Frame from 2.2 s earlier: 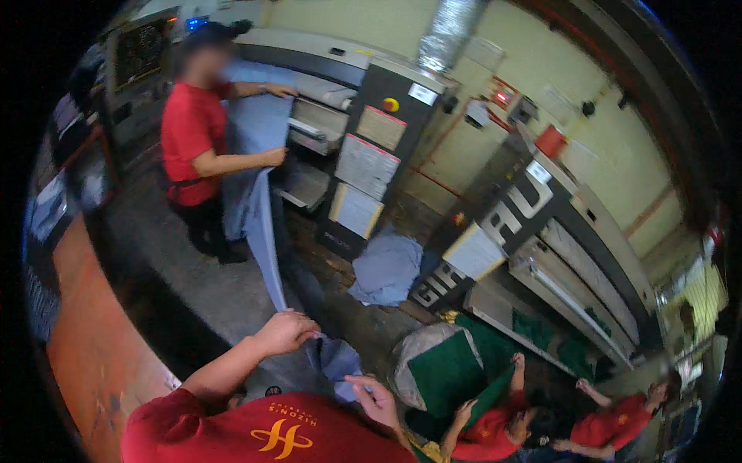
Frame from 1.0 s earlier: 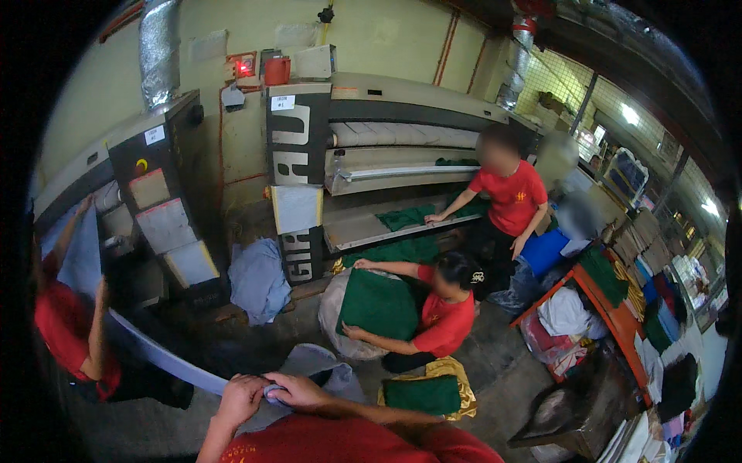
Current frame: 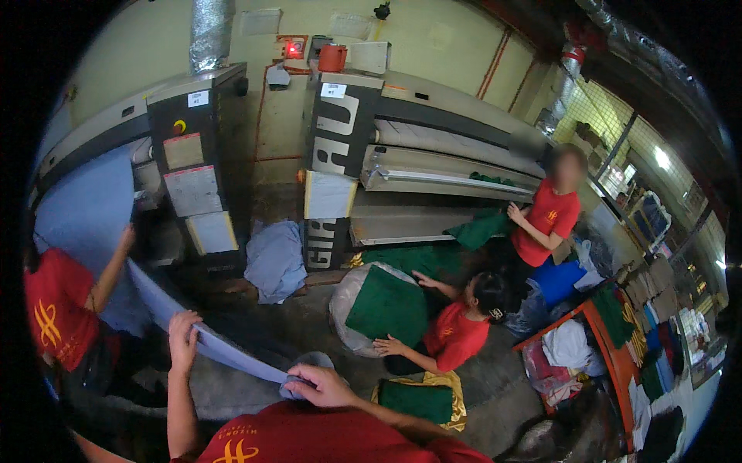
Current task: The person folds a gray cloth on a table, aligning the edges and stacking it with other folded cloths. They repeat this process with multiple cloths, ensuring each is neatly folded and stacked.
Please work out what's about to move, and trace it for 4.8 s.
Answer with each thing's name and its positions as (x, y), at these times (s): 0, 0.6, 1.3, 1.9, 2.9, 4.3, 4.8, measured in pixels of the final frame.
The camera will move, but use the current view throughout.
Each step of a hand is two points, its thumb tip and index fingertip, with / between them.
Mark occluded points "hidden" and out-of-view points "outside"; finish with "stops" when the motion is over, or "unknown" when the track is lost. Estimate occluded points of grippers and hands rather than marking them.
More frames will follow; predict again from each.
large blue-gray cloth: (232, 357) (246, 335) (251, 343) (275, 344) (274, 430) (332, 409) (312, 424)
left hand: (194, 331)/(197, 321) (169, 308)/(172, 298) (294, 372)/(295, 368) (313, 394)/(315, 391) (262, 459)/(259, 458) (296, 438)/(295, 435) (285, 456)/(287, 457)
right hand: (288, 387)/(286, 379) (357, 350)/(354, 341) (313, 376)/(307, 360) (324, 398)/(317, 389) (363, 455)/(360, 444) (308, 447)/(304, 437) (307, 397)/(306, 382)

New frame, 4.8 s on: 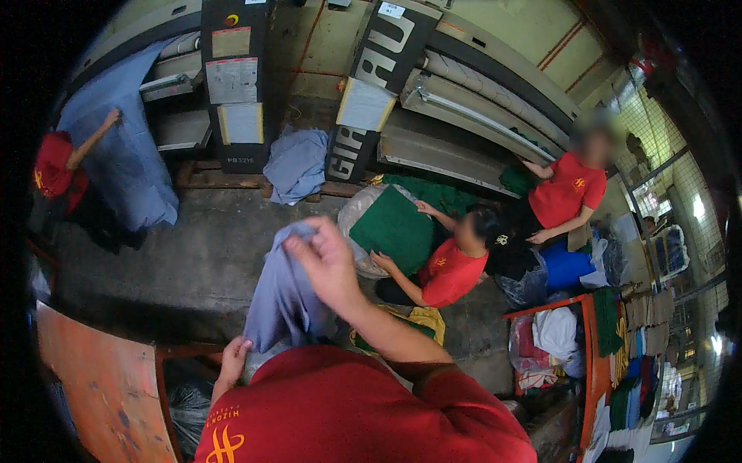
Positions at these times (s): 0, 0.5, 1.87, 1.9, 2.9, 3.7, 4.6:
large blue-gray cloth: (284, 301) (299, 298) (296, 298) (288, 320) (298, 304) (296, 297) (289, 304)
left hand: (249, 341)/(251, 343) (248, 328)/(244, 329) (242, 344)/(235, 353) (241, 348)/(234, 357) (260, 352)/(256, 327) (252, 330)/(252, 314) (223, 302)/(223, 298)
right hand: (286, 249)/(290, 233) (256, 335)/(255, 324) (269, 318)/(274, 314) (275, 309)/(280, 306) (274, 338)/(276, 330) (282, 322)/(285, 316) (283, 318)/(287, 312)

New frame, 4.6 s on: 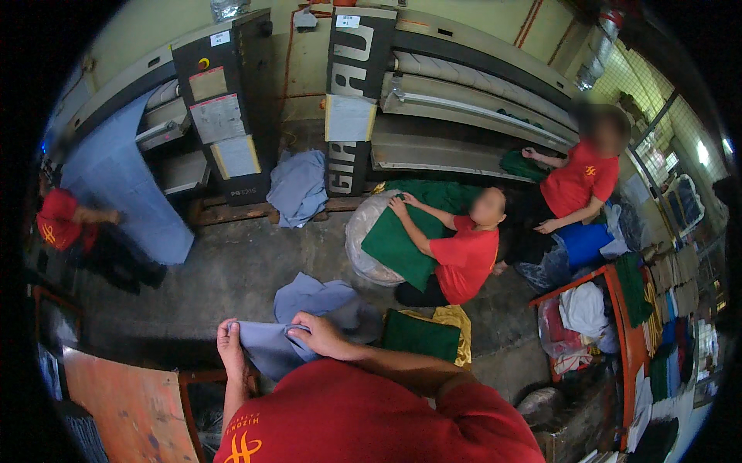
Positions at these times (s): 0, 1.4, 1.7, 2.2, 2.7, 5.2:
large blue-gray cloth: (296, 318) (291, 324) (291, 322) (292, 318) (293, 319) (154, 307)
left hand: (234, 324)/(234, 320) (238, 333)/(245, 336) (242, 334)/(251, 334) (248, 335)/(250, 332) (277, 320)/(283, 318) unknown
right hand: (290, 332)/(294, 326) (292, 330)/(296, 325) (293, 328)/(296, 324) (295, 317)/(299, 313) (286, 324)/(290, 317) (245, 319)/(229, 301)

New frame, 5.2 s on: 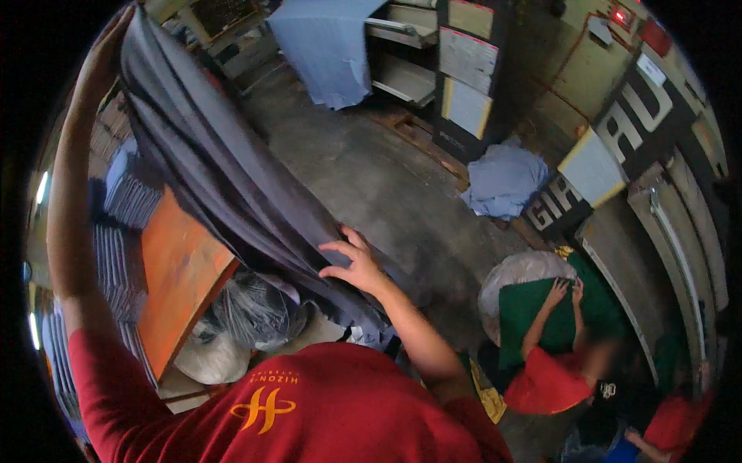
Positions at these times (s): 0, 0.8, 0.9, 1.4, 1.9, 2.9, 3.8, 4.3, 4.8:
large blue-gray cloth: (255, 197) (151, 293) (153, 294) (149, 301) (135, 313) (186, 321) (144, 296) (161, 306) (187, 296)
right hand: (327, 276)/(330, 247) (283, 304)/(277, 301) (293, 304)/(284, 300) (282, 313)/(293, 295) (259, 326)/(267, 316) (124, 201)/(123, 211) unknown

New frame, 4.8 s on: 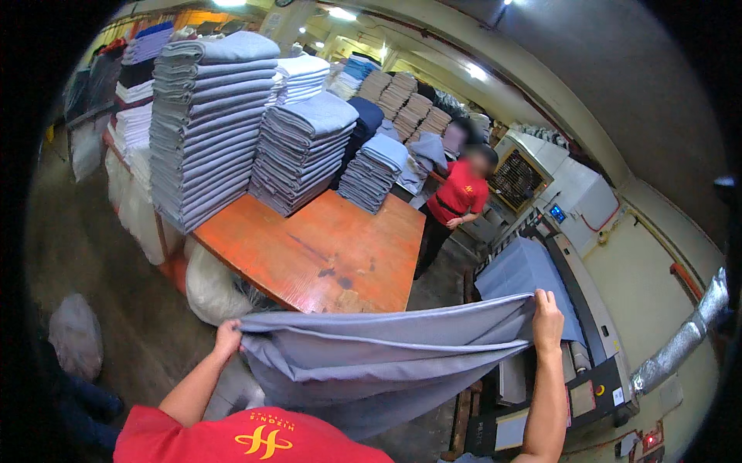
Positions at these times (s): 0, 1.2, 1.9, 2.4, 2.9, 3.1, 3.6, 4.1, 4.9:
large blue-gray cloth: (383, 359) (410, 392) (412, 384) (345, 361) (309, 322) (300, 330) (309, 364) (292, 354) (314, 338)
left hand: (234, 332)/(241, 325) (238, 403)/(241, 406) (228, 434)/(235, 430) (180, 319)/(183, 315) (153, 139)/(163, 129) (175, 145)/(180, 135) (310, 241)/(315, 242) (325, 302)/(338, 296) (329, 272)/(340, 269)
right hand: (541, 303)/(537, 294) (520, 320)/(517, 313) (522, 316)/(518, 306) (504, 302)/(503, 293) (502, 335)/(501, 327) (487, 351)/(482, 344) (389, 278)/(380, 268) (329, 317)/(344, 304) (364, 356)/(377, 325)

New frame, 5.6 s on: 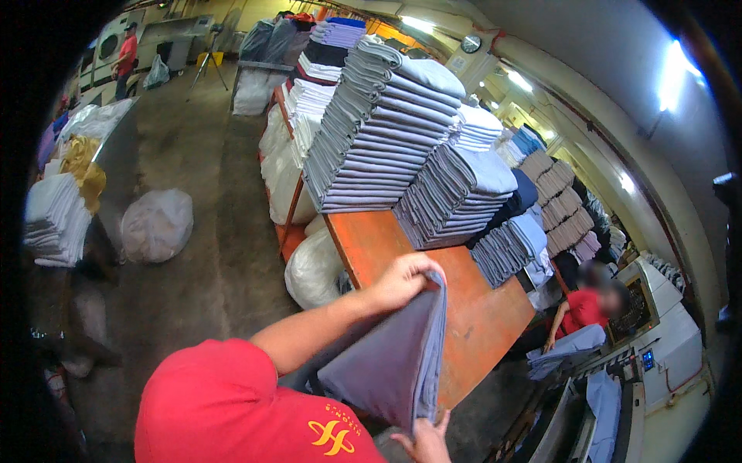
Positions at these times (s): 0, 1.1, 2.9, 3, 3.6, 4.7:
large blue-gray cloth: (392, 359) (188, 205) (173, 214) (173, 213) (180, 230) hidden
left hand: (426, 283)/(442, 282) (148, 167)/(146, 164) (127, 177)/(126, 172) stops
right hand: (397, 430)/(407, 418) (371, 148)/(380, 120) (374, 72)/(381, 61) (367, 84)/(373, 68) (319, 240)/(322, 223) outside

